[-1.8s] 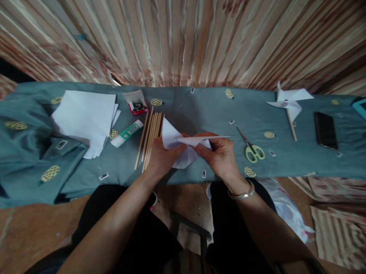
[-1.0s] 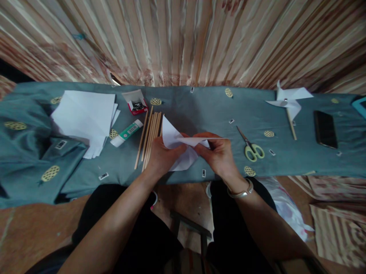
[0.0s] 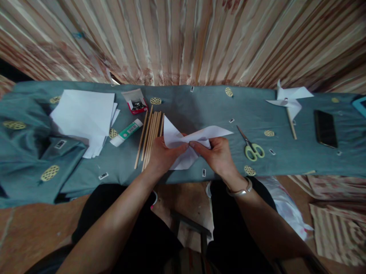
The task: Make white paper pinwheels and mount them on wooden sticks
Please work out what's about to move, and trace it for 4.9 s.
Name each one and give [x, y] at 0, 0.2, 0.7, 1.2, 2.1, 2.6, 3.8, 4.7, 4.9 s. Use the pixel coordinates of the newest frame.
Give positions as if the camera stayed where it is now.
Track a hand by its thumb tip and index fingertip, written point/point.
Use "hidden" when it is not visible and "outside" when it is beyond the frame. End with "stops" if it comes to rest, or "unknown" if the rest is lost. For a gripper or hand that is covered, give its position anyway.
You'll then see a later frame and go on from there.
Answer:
white paper pinwheel: [188, 143] [188, 142] [190, 144] [215, 139] [227, 167] [224, 161] [224, 162] [221, 160] [221, 161]
wooden stick: hidden hidden hidden [189, 145] [196, 143] [203, 147] [212, 150] stops
left hand: [190, 145]/[186, 139] [190, 144]/[186, 139] [191, 145]/[188, 140] [188, 150]/[189, 134] [193, 144]/[194, 145] [198, 152]/[200, 151] [201, 157]/[207, 160] [199, 159]/[205, 157] [199, 159]/[205, 158]
right hand: [190, 143]/[189, 146] [190, 143]/[189, 140] [192, 145]/[190, 142] [222, 140]/[220, 136] [237, 176]/[229, 163] [233, 169]/[229, 154] [240, 166]/[229, 151] [239, 158]/[230, 150] [238, 159]/[229, 151]

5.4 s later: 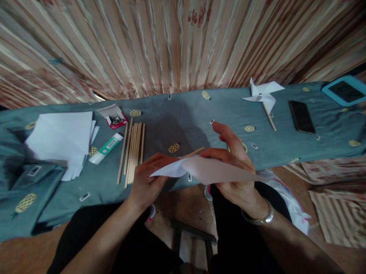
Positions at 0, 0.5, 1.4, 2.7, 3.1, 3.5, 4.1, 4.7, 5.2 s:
white paper pinwheel: [193, 167] [188, 159] [187, 145] [183, 163] stops
wooden stick: [189, 155] [196, 150] [171, 158] [190, 201] [191, 201] [190, 201] stops
left hand: [174, 167]/[180, 165] [174, 166]/[181, 168] [175, 158]/[179, 158] [192, 180]/[196, 187] [194, 182]/[198, 194] [195, 185]/[198, 195] [195, 185]/[197, 200] [193, 184]/[196, 201] [192, 187]/[198, 197]
right hand: [210, 162]/[200, 156] [203, 156]/[198, 153] [188, 144]/[189, 141] [184, 160]/[185, 158] [185, 161]/[189, 160] [185, 162]/[187, 162] [184, 162]/[185, 163] [184, 161]/[184, 163] [184, 162]/[190, 161]

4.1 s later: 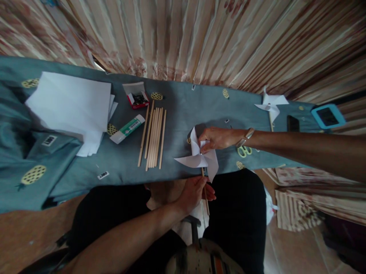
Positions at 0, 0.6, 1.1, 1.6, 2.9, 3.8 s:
white paper pinwheel: [200, 155] [200, 154] [201, 154] [204, 134] [202, 90] [215, 99]
wooden stick: [205, 188] [204, 188] [206, 189] [207, 167] [202, 128] [206, 142]
left hand: [212, 175]/[212, 187] [211, 173]/[210, 188] [215, 176]/[212, 185] [218, 162]/[215, 167] [207, 138]/[204, 135] [210, 144]/[209, 142]
right hand: [202, 153]/[204, 154] [202, 152]/[203, 154] [202, 153]/[208, 153] [230, 114]/[229, 106] [203, 146]/[200, 147] [231, 126]/[223, 128]

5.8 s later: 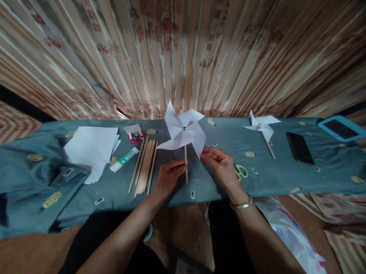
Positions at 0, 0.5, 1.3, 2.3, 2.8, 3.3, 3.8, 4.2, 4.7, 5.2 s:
white paper pinwheel: [184, 129] [186, 129] [197, 135] [192, 133] [190, 131] [191, 131] [191, 132] [198, 137] [199, 137] [195, 135]
wooden stick: [186, 161] [186, 161] [190, 173] [189, 167] [188, 164] [189, 164] [188, 165] [191, 170] stops
left hand: [188, 167]/[188, 162] [189, 168]/[189, 163] [194, 175]/[192, 170] [192, 171]/[191, 166] [191, 169]/[190, 165] [191, 170]/[192, 166] [190, 171]/[191, 167] [192, 175]/[193, 171] stops
right hand: [200, 155]/[201, 151] [190, 162]/[191, 159] [223, 142]/[224, 139] [213, 149]/[214, 151] [203, 156]/[206, 160] [192, 162]/[195, 166] [211, 150]/[211, 159] [227, 142]/[226, 142] [228, 142]/[225, 144] [205, 155]/[207, 150]

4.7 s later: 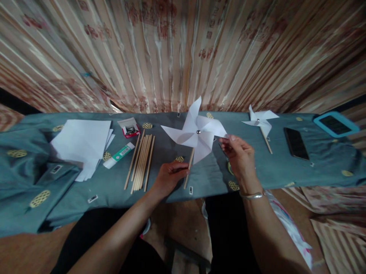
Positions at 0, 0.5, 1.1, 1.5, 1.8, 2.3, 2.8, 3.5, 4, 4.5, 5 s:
white paper pinwheel: [198, 132] [194, 130] [195, 130] [194, 129] [195, 130] [201, 134] [197, 131] [195, 128] [195, 129] [197, 124] [253, 89]
wooden stick: [189, 166] [189, 164] [188, 167] [187, 166] [187, 166] [190, 168] [189, 165] [188, 162] [188, 167] [194, 161] [249, 127]
right hand: [228, 137]/[225, 139] [204, 151]/[206, 146] [199, 152]/[202, 150] [194, 156]/[197, 158] [227, 141]/[227, 145] [225, 140]/[227, 136] [217, 146]/[221, 138] [198, 153]/[200, 148] [187, 157]/[190, 158] [189, 154]/[191, 157] [247, 120]/[248, 124]

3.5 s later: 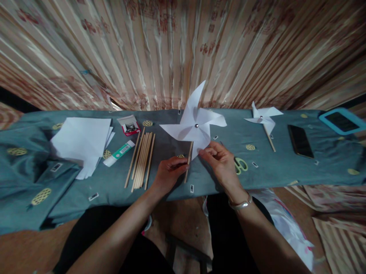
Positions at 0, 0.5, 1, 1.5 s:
white paper pinwheel: [196, 126] [196, 126] [198, 121] [256, 85]
wooden stick: [189, 160] [188, 165] [194, 159] [251, 125]
right hand: [199, 151]/[201, 146] [188, 155]/[190, 156] [190, 152]/[192, 155] [250, 117]/[250, 121]

